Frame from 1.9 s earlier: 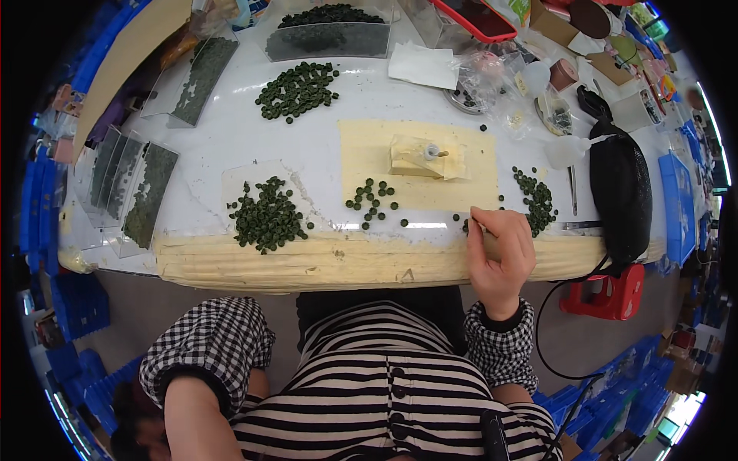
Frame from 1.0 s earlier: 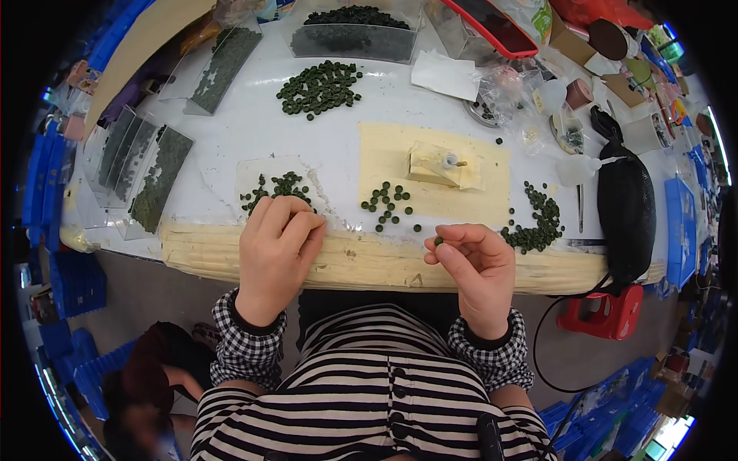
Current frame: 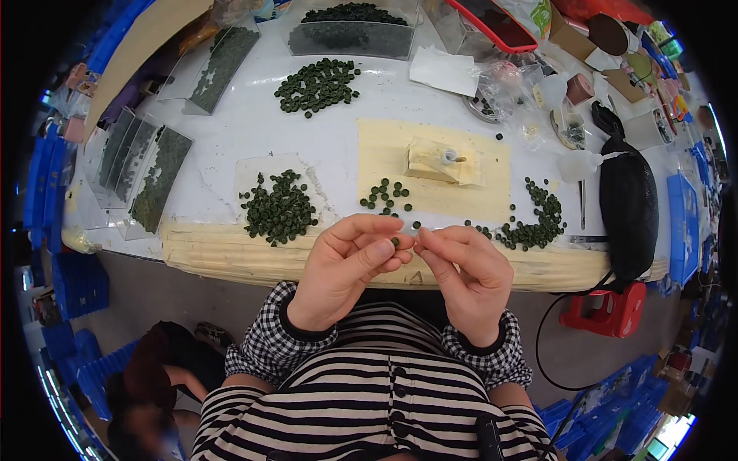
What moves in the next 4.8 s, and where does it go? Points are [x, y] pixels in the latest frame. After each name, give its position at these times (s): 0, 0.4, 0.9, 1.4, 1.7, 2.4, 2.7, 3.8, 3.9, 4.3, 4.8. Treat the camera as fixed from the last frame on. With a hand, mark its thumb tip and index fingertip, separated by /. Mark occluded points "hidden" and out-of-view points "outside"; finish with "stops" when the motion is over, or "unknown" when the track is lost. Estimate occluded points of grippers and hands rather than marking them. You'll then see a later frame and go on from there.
small dark green cap piece: [426, 244] [421, 246] [410, 247] stops
left hand: [377, 240]/[393, 227] [387, 253]/[397, 234] [394, 261]/[397, 243] stops
right hand: [424, 253]/[422, 233] [422, 255]/[426, 244] [413, 256]/[417, 246] [412, 260]/[411, 241] [413, 262]/[411, 241] stops

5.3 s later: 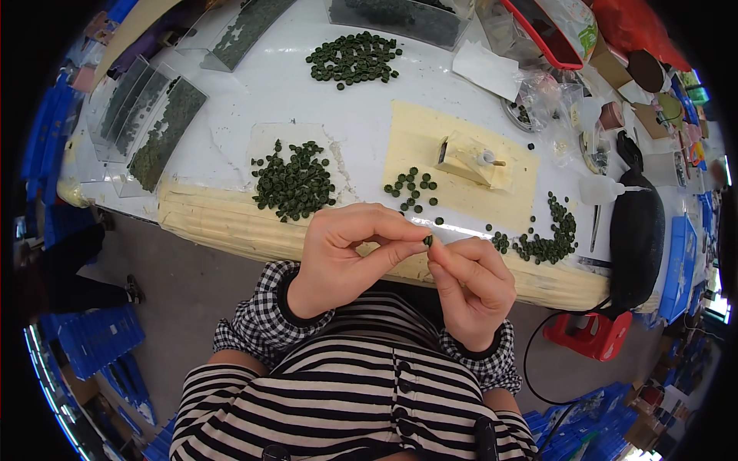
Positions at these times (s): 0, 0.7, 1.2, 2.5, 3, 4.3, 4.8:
small dark green cap piece: [430, 241] [429, 240] [429, 237] [428, 236] [426, 238] [413, 230] [417, 232]
small dark green button base: [427, 241] [425, 240] [426, 238] [424, 238] [422, 238] [413, 230] [417, 232]
glue needle with wooden handle: [499, 163] [499, 163] [499, 163] [499, 163] [499, 163] [499, 163] [503, 233]
left hand: [412, 245]/[423, 231] [412, 244]/[423, 233] [411, 243]/[424, 229] [410, 245]/[422, 228] [409, 245]/[420, 230] [396, 227]/[411, 222] [398, 233]/[420, 225]
right hand: [429, 263]/[432, 240] [428, 263]/[430, 239] [429, 260]/[430, 237] [429, 261]/[428, 237] [426, 262]/[425, 238] [503, 172]/[514, 153] [488, 229]/[497, 215]

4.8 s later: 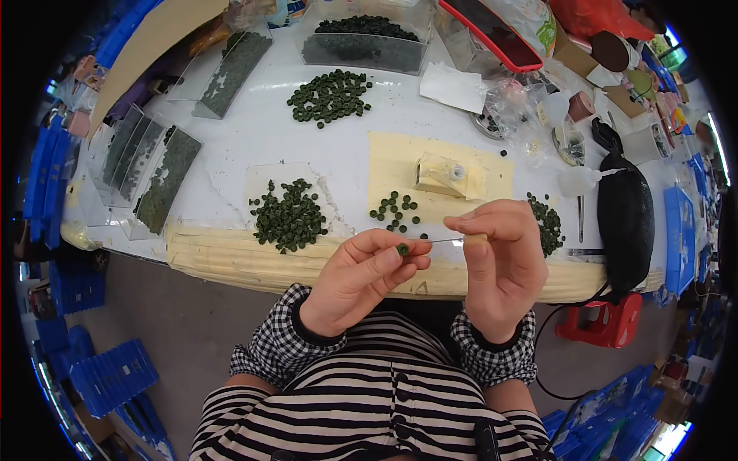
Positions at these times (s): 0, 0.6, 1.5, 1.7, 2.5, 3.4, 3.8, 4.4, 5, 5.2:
small dark green cap piece: [402, 249] [404, 250] [391, 240] [395, 242] [412, 250] [422, 251] [423, 259] stops
small dark green button base: [402, 249] [402, 250] [389, 240] [393, 242] [408, 251] [419, 253] [420, 259] stops
glue needle with wooden handle: [474, 237] [446, 241] [470, 174] stops
left hand: [385, 252]/[404, 242] [387, 252]/[405, 244] [381, 252]/[386, 232] [385, 254]/[388, 236] [399, 262]/[405, 242] [408, 261]/[417, 242] [410, 270]/[420, 249] [404, 269]/[415, 255] stops
right hand: [461, 236]/[468, 223] [433, 240]/[440, 231] [473, 179]/[482, 158] [434, 251]/[435, 227] [418, 277]/[415, 249] [426, 279]/[428, 253] [427, 283]/[429, 257] [422, 287]/[422, 263] stops

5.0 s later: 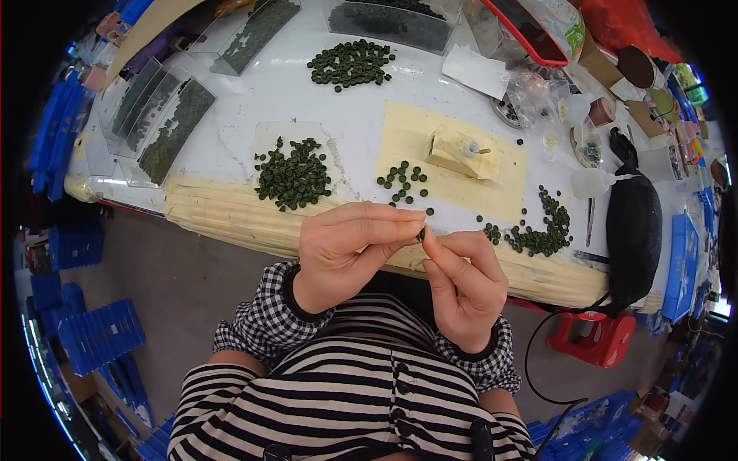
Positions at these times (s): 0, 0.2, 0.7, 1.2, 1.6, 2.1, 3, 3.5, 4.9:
small dark green cap piece: [422, 234] [423, 234] [420, 236] [419, 235] [415, 231] hidden hidden [414, 200] [414, 200]
small dark green button base: [420, 235] [420, 235] [417, 237] [415, 235] [412, 232] hidden hidden [414, 200] [414, 200]
left hand: [402, 236]/[416, 224] [407, 239]/[418, 224] [405, 243]/[415, 226] [403, 242]/[413, 225] [401, 238]/[410, 223] [389, 213]/[398, 201] [432, 230]/[449, 214] [330, 198]/[326, 191] [404, 242]/[418, 220]
right hand: [422, 261]/[423, 233] [422, 262]/[425, 232] [420, 264]/[421, 236] [419, 263]/[421, 234] [437, 252]/[439, 224] [483, 226]/[489, 219] [488, 225]/[494, 223] [484, 228]/[492, 229] [434, 250]/[439, 237]

